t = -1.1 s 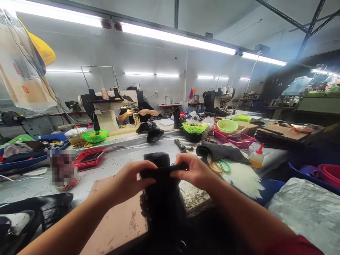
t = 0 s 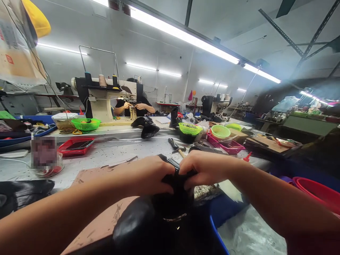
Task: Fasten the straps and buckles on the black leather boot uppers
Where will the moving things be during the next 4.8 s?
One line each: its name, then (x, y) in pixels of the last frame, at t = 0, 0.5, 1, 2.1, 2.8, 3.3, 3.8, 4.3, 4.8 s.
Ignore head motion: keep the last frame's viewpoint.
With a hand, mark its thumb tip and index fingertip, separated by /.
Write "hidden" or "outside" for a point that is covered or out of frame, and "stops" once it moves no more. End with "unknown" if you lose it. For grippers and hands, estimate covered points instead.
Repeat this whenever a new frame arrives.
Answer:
black leather boot upper with gold buckle: (162, 209) (162, 214) (156, 218) (142, 200) (136, 206) (140, 172) (115, 207) (111, 190) (127, 204)
left hand: (168, 189)/(167, 186) (167, 187)/(161, 190) (161, 191)/(152, 195) (154, 161)/(144, 157) (145, 171)/(131, 164) (118, 220)/(115, 217) (73, 218)/(66, 227) (94, 156)/(89, 164) (86, 216)/(101, 217)
right hand: (189, 190)/(186, 189) (180, 197)/(180, 192) (169, 192)/(172, 188) (157, 168)/(162, 168) (150, 173)/(157, 176) unknown

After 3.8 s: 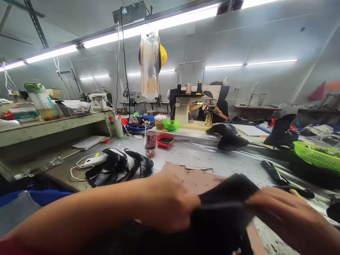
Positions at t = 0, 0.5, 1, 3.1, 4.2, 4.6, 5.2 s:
black leather boot upper with gold buckle: (222, 220) (213, 195) (214, 213) (199, 208) (196, 204) (198, 202) (193, 200)
left hand: (188, 203)/(187, 210) (197, 152)/(194, 157) (179, 198)/(187, 206) (173, 209)/(179, 204) (173, 201)/(179, 194) stops
right hand: (244, 192)/(240, 192) (207, 241)/(202, 219) (254, 204)/(235, 202) (217, 225)/(217, 228) (209, 203)/(210, 206) (220, 218)/(216, 215) unknown

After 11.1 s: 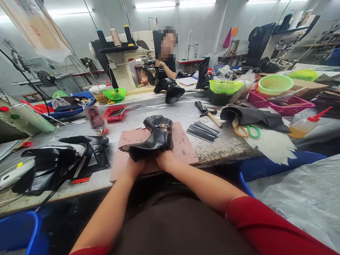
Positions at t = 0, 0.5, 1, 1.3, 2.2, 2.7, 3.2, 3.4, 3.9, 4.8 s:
black leather boot upper with gold buckle: (154, 138) (137, 139) (150, 136) (151, 140) (152, 143) (152, 140) (152, 139) (151, 139) (148, 143) (150, 141)
left hand: (149, 151)/(150, 142) (169, 138)/(169, 134) (145, 152)/(152, 150) (142, 158)/(149, 155) (138, 157)/(144, 160) (162, 168)/(153, 159) (165, 169)/(160, 152) (169, 169)/(165, 151) (161, 177)/(158, 160) (174, 175)/(168, 154)
right hand: (156, 159)/(154, 156) (148, 148)/(147, 148) (163, 133)/(165, 142) (170, 139)/(173, 136) unknown

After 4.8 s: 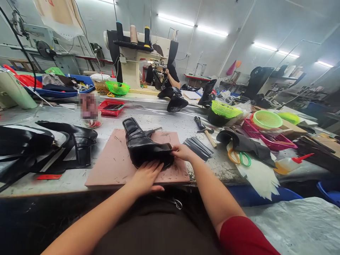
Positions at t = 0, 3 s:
black leather boot upper with gold buckle: (146, 147) (171, 139)
left hand: (163, 190)/(162, 166) (181, 172)/(174, 157)
right hand: (171, 154)/(171, 154) (174, 147)/(173, 144)

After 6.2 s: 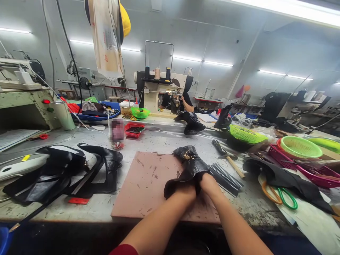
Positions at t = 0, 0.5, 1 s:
left hand: (196, 181)/(194, 172) (194, 190)/(197, 181) (197, 198)/(192, 186)

